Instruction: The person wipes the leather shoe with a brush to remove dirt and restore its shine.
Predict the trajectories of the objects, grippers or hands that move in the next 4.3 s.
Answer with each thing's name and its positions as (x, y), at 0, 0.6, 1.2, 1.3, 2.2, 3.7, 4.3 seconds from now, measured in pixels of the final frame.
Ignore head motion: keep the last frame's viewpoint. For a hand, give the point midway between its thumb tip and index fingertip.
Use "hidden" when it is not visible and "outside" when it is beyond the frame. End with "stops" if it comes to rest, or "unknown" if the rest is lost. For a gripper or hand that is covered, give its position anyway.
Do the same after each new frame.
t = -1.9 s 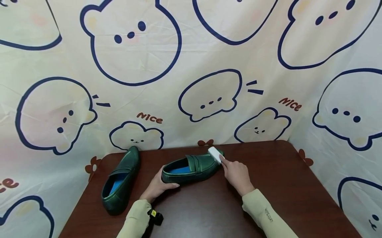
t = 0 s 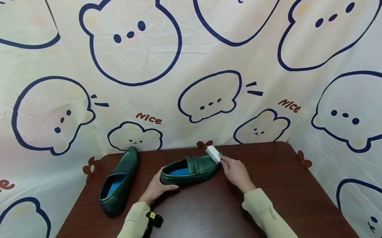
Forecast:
white shoe brush: (215, 155) (209, 158) (204, 158) (202, 158) (220, 153) stops
right hand: (216, 158) (209, 161) (207, 160) (203, 161) (218, 157) stops

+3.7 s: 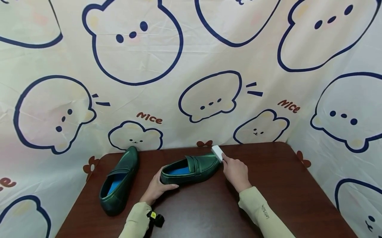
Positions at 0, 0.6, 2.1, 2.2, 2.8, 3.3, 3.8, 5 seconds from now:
green leather loafer: (190, 169) (190, 169) (192, 168) (192, 169) (193, 175) (194, 178) (196, 170) (197, 167)
white shoe brush: (218, 154) (218, 154) (214, 150) (213, 150) (205, 160) (205, 159) (203, 161) (180, 178)
left hand: (171, 175) (166, 170) (169, 169) (170, 169) (165, 174) (171, 171) (171, 168) (170, 167)
right hand: (219, 158) (218, 158) (215, 155) (214, 156) (208, 162) (209, 161) (206, 164) (183, 183)

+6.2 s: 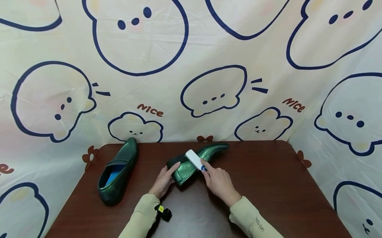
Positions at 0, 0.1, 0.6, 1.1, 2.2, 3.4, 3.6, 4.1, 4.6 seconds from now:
white shoe brush: (196, 161) (195, 161) (179, 170) (195, 159) (198, 159) (189, 166) (198, 158) (187, 166) (207, 153)
left hand: (175, 163) (174, 162) (167, 160) (169, 159) (169, 160) stops
right hand: (198, 167) (197, 166) (180, 175) (196, 165) (199, 163) (192, 171) (199, 163) (191, 168) (208, 156)

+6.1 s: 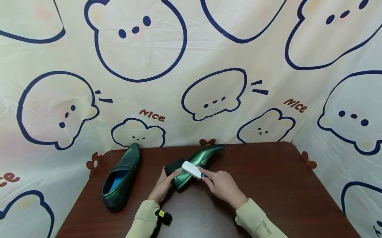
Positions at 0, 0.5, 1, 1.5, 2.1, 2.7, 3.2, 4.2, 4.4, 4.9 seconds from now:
white shoe brush: (193, 170) (195, 170) (207, 158) (208, 158) (202, 158) (221, 150) (204, 154) (218, 149) (221, 149) (202, 156)
right hand: (197, 173) (197, 173) (209, 164) (210, 163) (204, 164) (222, 155) (207, 160) (219, 154) (222, 154) (205, 161)

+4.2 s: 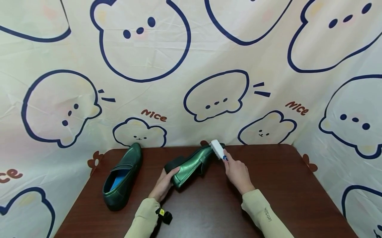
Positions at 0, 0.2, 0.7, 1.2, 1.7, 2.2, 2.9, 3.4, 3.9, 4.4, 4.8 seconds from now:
green leather loafer: (192, 165) (192, 164) (191, 165) (192, 165) (192, 165) (193, 165) (192, 164) (185, 162) stops
white shoe brush: (219, 150) (222, 150) (203, 157) (209, 153) (217, 149) (219, 149) (216, 149) (208, 149) (203, 149) (219, 149) (203, 148)
left hand: (172, 165) (172, 165) (171, 165) (172, 165) (172, 165) (171, 166) (172, 168) (163, 167) stops
right hand: (220, 155) (223, 155) (206, 162) (211, 158) (218, 155) (219, 155) (216, 154) (208, 154) (204, 154) (218, 154) (205, 154)

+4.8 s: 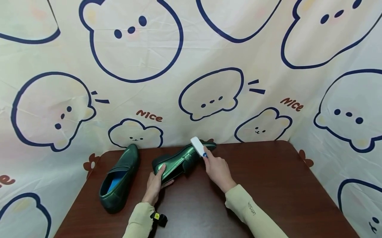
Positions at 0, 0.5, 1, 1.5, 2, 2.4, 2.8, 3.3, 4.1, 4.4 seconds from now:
white shoe brush: (199, 147) (215, 147) (201, 147) (207, 147) (209, 146) (198, 150) (214, 149) (216, 149) (210, 150) (219, 149)
right hand: (201, 153) (214, 152) (202, 153) (208, 153) (209, 152) (199, 155) (213, 155) (215, 155) (211, 155) (218, 155)

